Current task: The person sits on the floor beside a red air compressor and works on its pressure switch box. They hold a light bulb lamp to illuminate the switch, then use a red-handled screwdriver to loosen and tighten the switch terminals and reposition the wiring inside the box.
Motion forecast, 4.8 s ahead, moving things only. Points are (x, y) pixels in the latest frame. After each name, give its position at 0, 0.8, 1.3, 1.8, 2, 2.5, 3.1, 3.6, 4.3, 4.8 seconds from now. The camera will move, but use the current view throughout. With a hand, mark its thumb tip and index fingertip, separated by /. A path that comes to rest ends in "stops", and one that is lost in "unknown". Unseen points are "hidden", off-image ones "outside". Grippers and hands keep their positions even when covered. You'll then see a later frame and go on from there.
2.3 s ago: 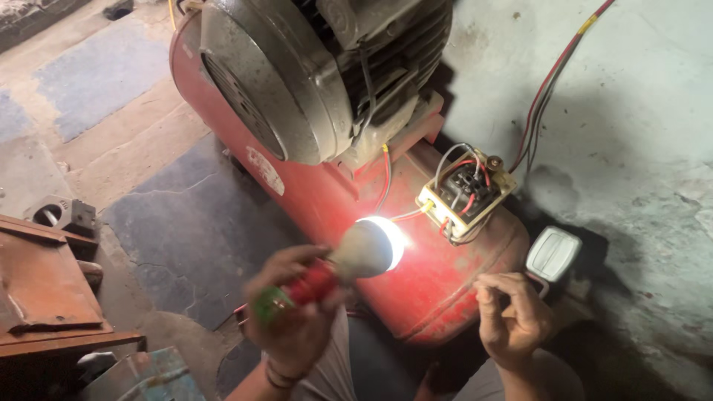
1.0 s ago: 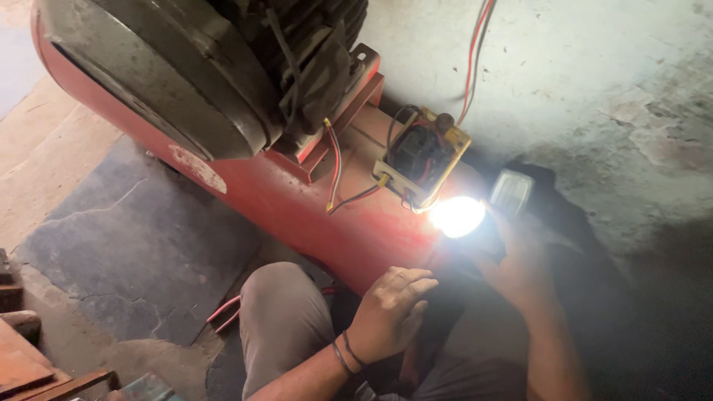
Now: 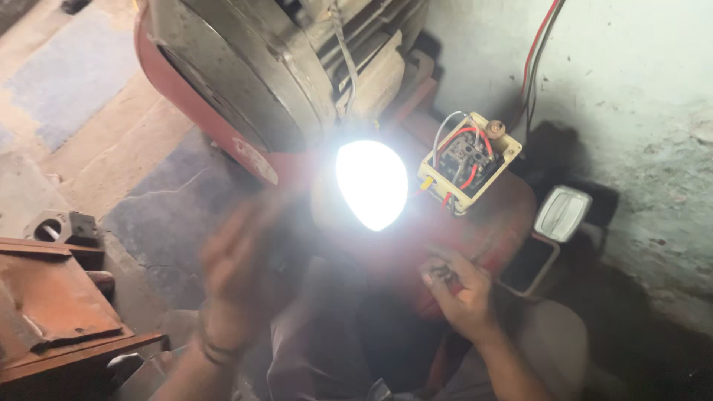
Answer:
light bulb lamp with red and green holder: (343, 195) outside hidden hidden hidden hidden hidden hidden hidden hidden
red-handled screwdriver: hidden hidden hidden hidden hidden hidden hidden hidden (270, 288) (516, 276)
pliers with pinkish-red handles: (265, 298) (265, 298) (265, 298) (265, 298) (265, 298) (265, 298) (273, 315) (284, 311) stops
left hand: (297, 237)/(296, 205) outside unknown
right hand: (429, 275)/(430, 249) (428, 269)/(430, 247) (428, 270)/(429, 248) (431, 275)/(432, 255) (438, 280)/(438, 264) (495, 258)/(495, 239) (511, 256)/(505, 237) (457, 288)/(460, 268) (393, 317)/(400, 283) (510, 307)/(529, 283)

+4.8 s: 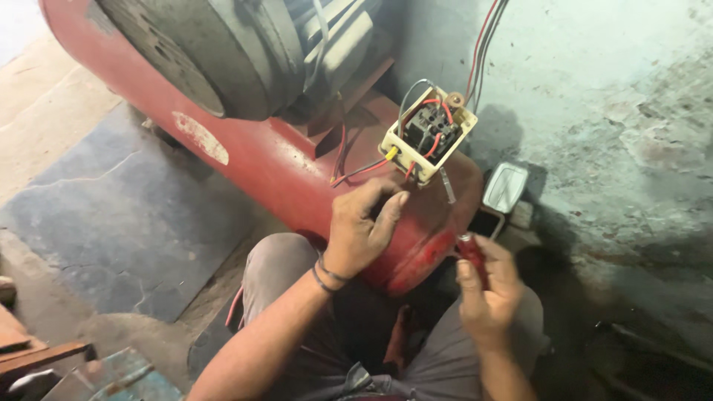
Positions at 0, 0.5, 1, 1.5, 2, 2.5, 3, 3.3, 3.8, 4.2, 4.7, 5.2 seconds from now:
red-handled screwdriver: (465, 237) (490, 202) (478, 200) (503, 180) (519, 185) (502, 184) (500, 178) (497, 176) (507, 196) (512, 198) (497, 196) (528, 183)
left hand: (404, 200)/(400, 199) (393, 207)/(389, 207) (393, 208)/(389, 206) (391, 210)/(386, 209) stops
right hand: (460, 265)/(475, 243) (474, 222)/(494, 204) (487, 223)/(507, 204) (516, 204)/(540, 193) (531, 207)/(550, 198) (524, 201)/(541, 195) (515, 195)/(535, 186) (511, 197)/(533, 193) (509, 220)/(526, 220) (515, 221)/(530, 220) (512, 216)/(548, 215) (559, 201)/(610, 202)

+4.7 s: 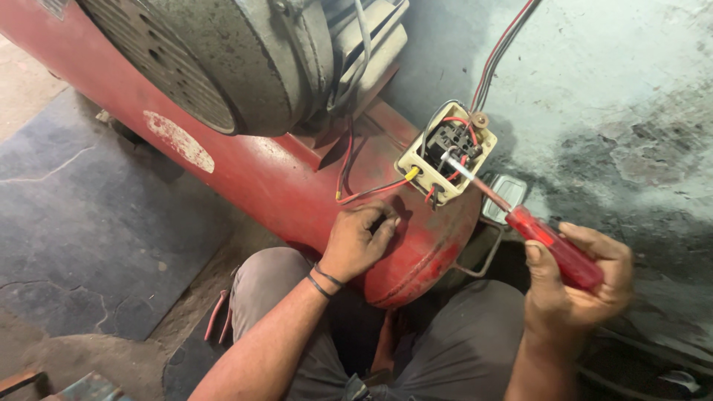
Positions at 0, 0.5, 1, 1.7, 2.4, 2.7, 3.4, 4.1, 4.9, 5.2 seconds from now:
red-handled screwdriver: (518, 218) (555, 209) (554, 191) (565, 182) (569, 169) (565, 176) (474, 333) (478, 366) (441, 323) (438, 318)
left hand: (393, 223)/(388, 222) (394, 223)/(389, 222) (392, 222)/(389, 222) (391, 223)/(390, 223) (399, 219)/(394, 220) (397, 218)/(392, 218) (464, 347)/(463, 326) (436, 377)/(427, 370) (388, 285)/(387, 276) (382, 287)/(379, 278)
right hand: (535, 240)/(569, 239) (593, 232)/(637, 232) (596, 199)/(646, 207) (614, 180)/(646, 190) (616, 168)/(643, 169) (611, 174)/(642, 186) (505, 323)/(509, 320) (544, 341)/(535, 330) (485, 352)/(478, 325) (490, 341)/(480, 315)

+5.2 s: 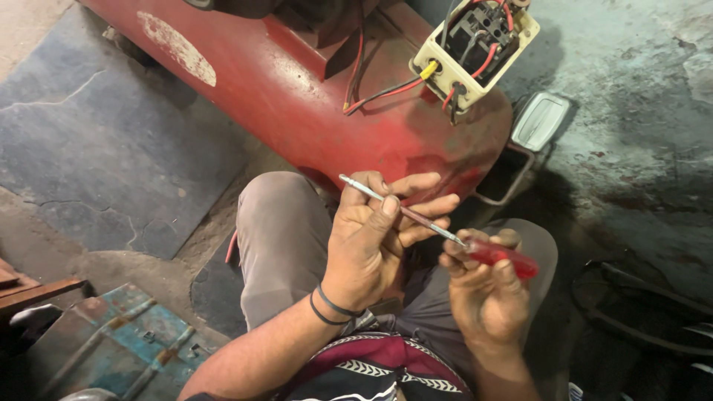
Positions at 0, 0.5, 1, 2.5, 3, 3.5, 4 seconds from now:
red-handled screwdriver: (450, 237) (450, 242) (485, 247) (454, 252) (441, 256) (442, 245) (643, 161)
left hand: (389, 198)/(387, 190) (400, 209)/(394, 197) (388, 188)/(410, 210) (419, 258)/(426, 236) (411, 258)/(406, 249) (428, 250)/(429, 240) (452, 132)/(450, 123)
right hand: (506, 265)/(498, 239) (475, 270)/(495, 248) (503, 277)/(514, 255) (464, 267)/(468, 250) (478, 268)/(477, 252) (468, 256)/(483, 232) (702, 190)/outside

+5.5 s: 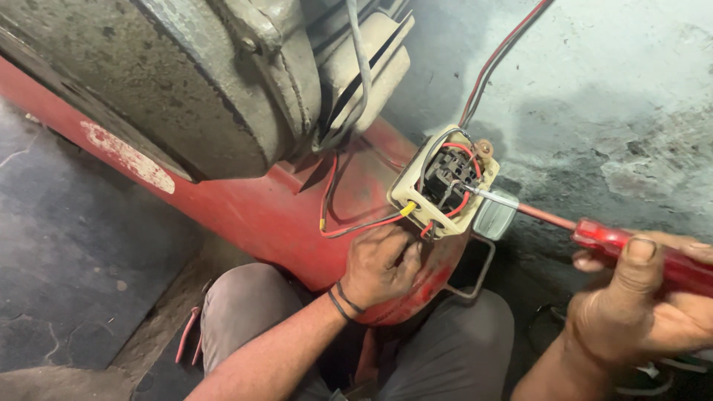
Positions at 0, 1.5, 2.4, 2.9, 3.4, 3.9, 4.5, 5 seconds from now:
red-handled screwdriver: (583, 231) (575, 216) (570, 224) (569, 231) (579, 218) (578, 212) (582, 209) (576, 228)
right hand: (632, 251)/(655, 251) outside/(650, 256) (696, 315)/(644, 291) outside/(649, 271) outside/(656, 262) outside/(663, 256) outside/(667, 257) outside/(677, 264)

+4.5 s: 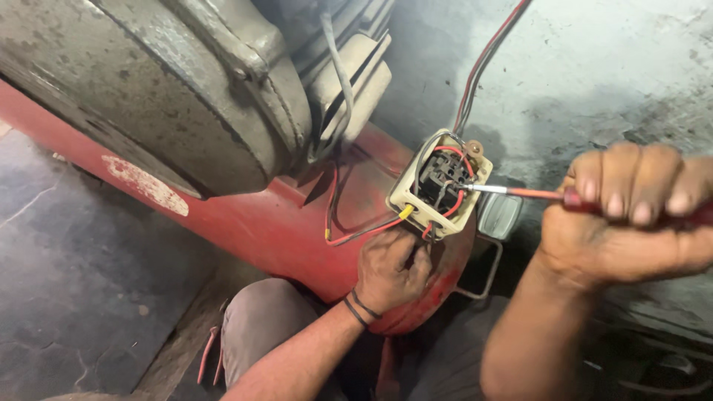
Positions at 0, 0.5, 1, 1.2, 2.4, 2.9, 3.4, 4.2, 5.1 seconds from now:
red-handled screwdriver: (577, 198) (573, 217) (576, 200) (575, 210) (573, 208) (574, 212) (576, 210) (577, 212) (579, 200)
right hand: outside/(665, 237) outside/(675, 243) outside/(667, 249) outside/(668, 244) outside/(666, 241) outside/(668, 243) outside/(692, 221) outside/(663, 247) outside/(664, 247)

